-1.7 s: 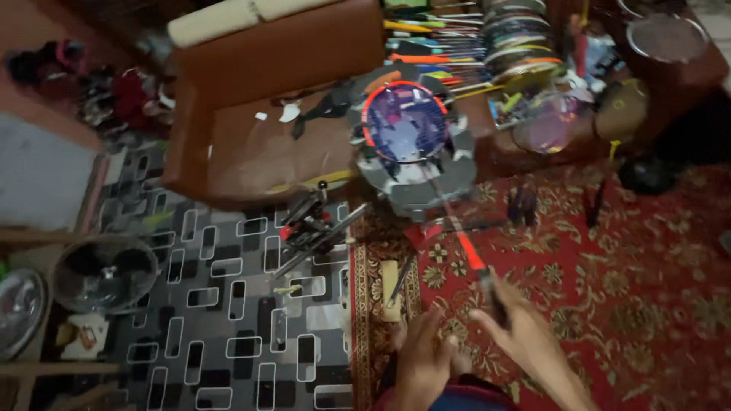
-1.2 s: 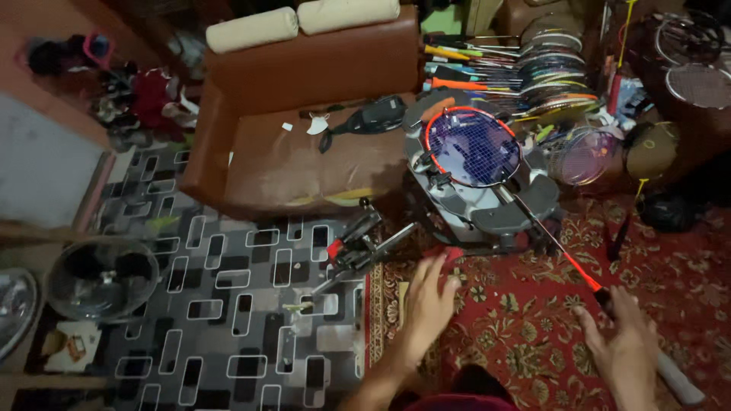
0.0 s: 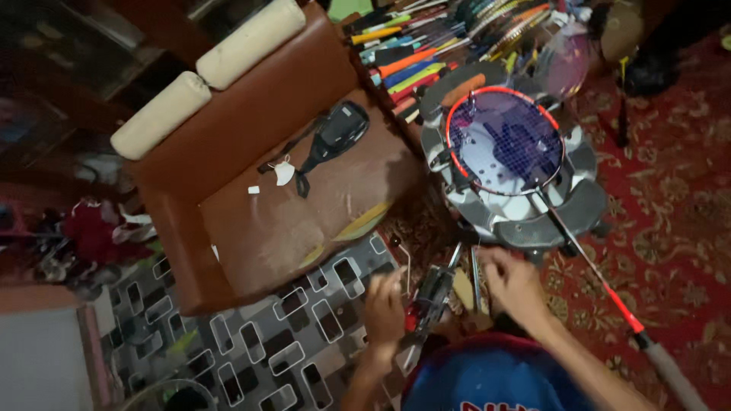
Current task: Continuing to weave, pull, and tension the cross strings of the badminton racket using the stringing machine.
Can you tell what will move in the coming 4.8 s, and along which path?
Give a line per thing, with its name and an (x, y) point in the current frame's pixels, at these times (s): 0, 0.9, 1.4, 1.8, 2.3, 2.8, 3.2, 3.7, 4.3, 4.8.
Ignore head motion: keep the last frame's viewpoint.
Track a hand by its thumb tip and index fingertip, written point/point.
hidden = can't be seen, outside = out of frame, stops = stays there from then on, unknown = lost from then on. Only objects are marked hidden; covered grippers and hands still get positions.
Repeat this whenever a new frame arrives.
orange and black badminton racket: (535, 188) (535, 188) (535, 188) (525, 188) (519, 181) (540, 198) (521, 189) (513, 205) stops
grey stringing machine turntable: (512, 160) (512, 160) (512, 160) (509, 156) (511, 152) (527, 163) (509, 153) (506, 160) (507, 145) (511, 141)
red and black crank tensioner: (427, 299) (436, 297) (428, 308) (424, 304) (420, 308) (419, 316) stops
left hand: (394, 290)/(402, 273) (394, 273)/(394, 281) (352, 294)/(358, 285) (348, 313)/(348, 302) (475, 345)/(455, 330) (595, 339)/(580, 322) (527, 249)/(477, 253) (502, 218)/(474, 240) (488, 223)/(477, 241) (486, 223)/(471, 238)
right hand: (493, 272)/(479, 261) (506, 327)/(501, 315) (555, 320)/(547, 289) (595, 339)/(556, 313) outside/(694, 402) outside/(723, 373) (687, 267)/(671, 253) (520, 155)/(508, 145) (461, 206)/(471, 212) (466, 205)/(477, 206)

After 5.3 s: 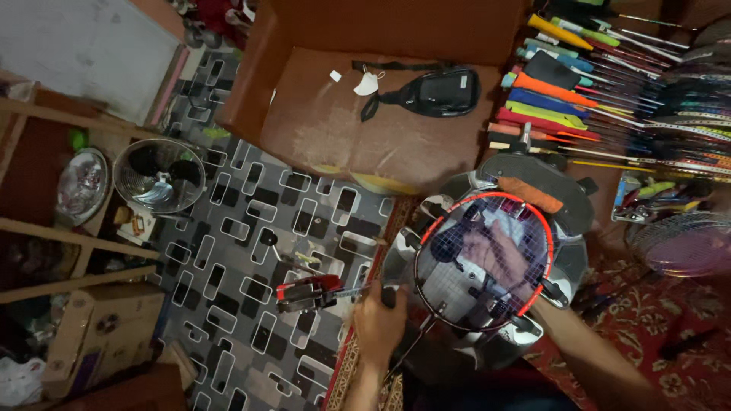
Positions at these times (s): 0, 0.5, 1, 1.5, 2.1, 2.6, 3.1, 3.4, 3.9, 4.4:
right hand: (487, 232)/(474, 237) (489, 258)/(481, 250) (453, 278)/(436, 259) (438, 261)/(433, 254) (437, 268)/(433, 245) (437, 269)/(435, 245) (434, 284)/(426, 258) (429, 283)/(425, 272) (424, 280)/(426, 273) (423, 279)/(427, 274)

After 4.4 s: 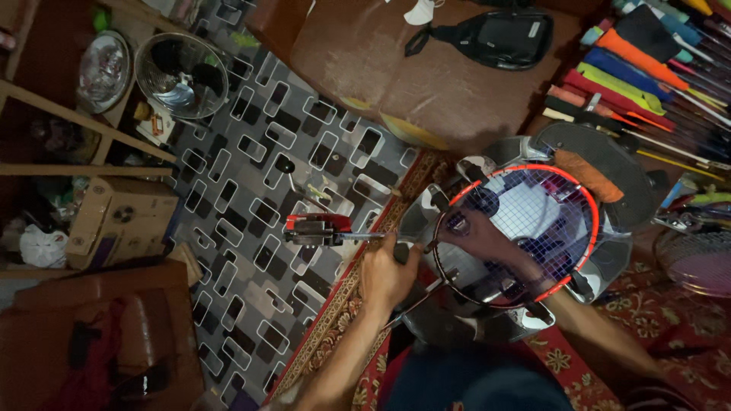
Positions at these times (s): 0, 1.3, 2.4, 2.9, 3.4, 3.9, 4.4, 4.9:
orange and black badminton racket: (445, 277) (445, 277) (437, 280) (416, 313) (460, 287) (461, 282) (456, 309) (499, 320)
grey stringing machine turntable: (520, 239) (520, 239) (460, 267) (431, 302) (473, 263) (473, 255) (463, 263) (500, 263)
red and black crank tensioner: (318, 228) (318, 228) (318, 228) (318, 228) (319, 229) (345, 227) (345, 230) (334, 229)
purple racket string: hidden hidden hidden (374, 237) (374, 237) (374, 237) (374, 237) (447, 274)
black string clamp with round base: (472, 211) (458, 236) stops
left hand: (424, 254)/(408, 256) (420, 253)/(404, 255) (335, 361)/(336, 338) outside/(313, 393) (290, 216)/(306, 204) (320, 220)/(340, 223) (329, 208)/(351, 203) (415, 284)/(415, 287)
right hand: (438, 241)/(443, 237) (482, 218)/(493, 188) (471, 385)/(492, 372) (309, 394)/(322, 365) (309, 377)/(332, 356) (327, 362)/(347, 355) (387, 338)/(423, 345) (440, 300)/(480, 302)

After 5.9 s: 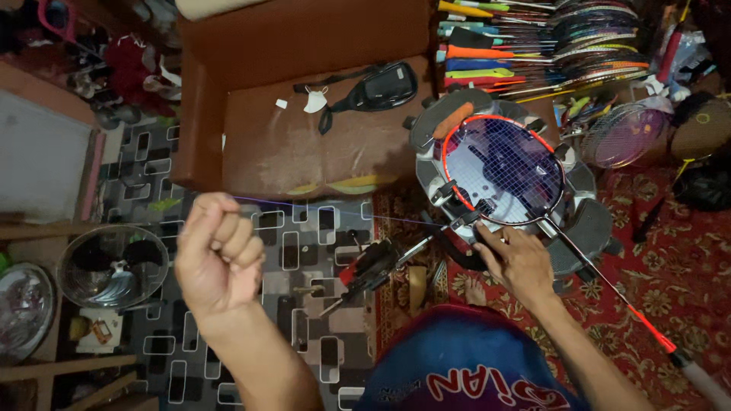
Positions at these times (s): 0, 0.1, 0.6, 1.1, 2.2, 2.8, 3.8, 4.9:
orange and black badminton racket: (543, 215) (543, 215) (543, 215) (531, 214) (532, 214) (532, 214) (532, 214) (524, 219)
purple racket string: (331, 210) (320, 210) (406, 226) (470, 225) (471, 222) (469, 220) (470, 217) (469, 212)
left hand: (218, 215)/(234, 214) (189, 211)/(205, 214) (322, 202)/(313, 195) (461, 223)/(463, 226) (459, 222)/(462, 224) (458, 223)/(461, 224) (461, 220)/(463, 218) (466, 218)/(467, 222)
right hand: (482, 254)/(481, 238) (479, 255)/(480, 236) (511, 243)/(514, 236) (533, 212)/(503, 235) (535, 212)/(502, 233) (534, 213)/(501, 233) (533, 213)/(500, 232) (486, 224)/(477, 222)

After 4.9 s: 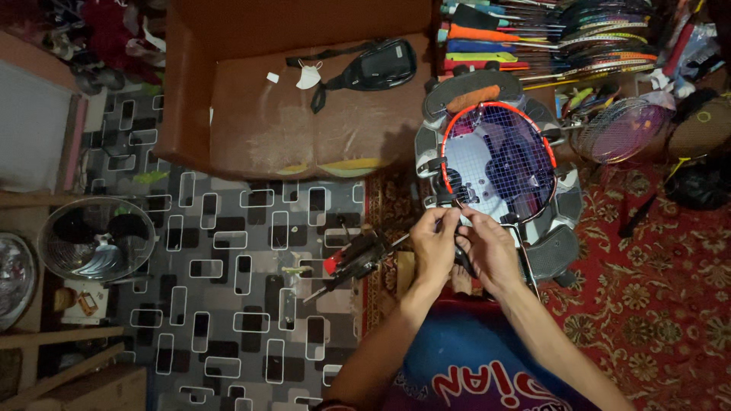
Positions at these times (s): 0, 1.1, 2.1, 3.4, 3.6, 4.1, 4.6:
purple racket string: (459, 210) (451, 209) (452, 210) (455, 210) (456, 208) (475, 203) (485, 207)
left hand: (455, 217)/(456, 222) (442, 218)/(446, 219) (444, 216)/(447, 218) (445, 217)/(447, 212) (450, 213)/(447, 212) (473, 201)/(468, 205) (476, 202)/(475, 201)
right hand: (476, 225)/(466, 221) (501, 213)/(473, 229) (510, 215)/(475, 230) (509, 213)/(473, 228) (510, 213)/(474, 228) (512, 217)/(478, 235) (523, 213)/(493, 235)

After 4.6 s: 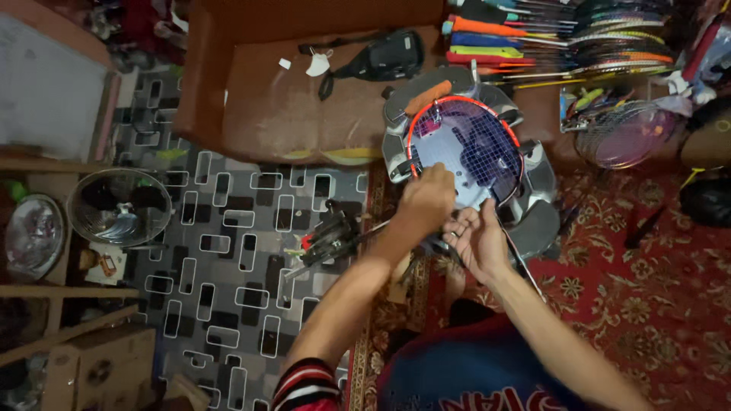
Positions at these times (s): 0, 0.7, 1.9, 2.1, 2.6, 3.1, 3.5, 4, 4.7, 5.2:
orange and black badminton racket: (493, 208) (506, 214) (510, 224) (507, 227) (504, 234) (466, 268) (447, 236) (439, 215) (446, 210) (446, 210)
grey stringing machine turntable: (469, 167) (469, 185) (476, 188) (473, 189) (476, 199) (469, 222) (476, 197) (475, 170) stops
purple racket string: (457, 199) (415, 245) (409, 301) (407, 304) (406, 349) outside (386, 345) (413, 189) (403, 163) (383, 152)
left hand: (448, 193)/(447, 192) (424, 286)/(413, 268) (379, 395)/outside (377, 408)/outside outside outside outside (405, 207)/(412, 204) (408, 167)/(411, 168) (420, 173)/(415, 162)
right hand: (495, 207)/(462, 227) (487, 208)/(482, 205) (468, 227)/(470, 233) (464, 227)/(478, 231) (585, 324)/(612, 301) (444, 385)/(456, 351) (393, 359)/(376, 339) (538, 220)/(543, 232) (443, 159)/(422, 161) (437, 159)/(420, 160)

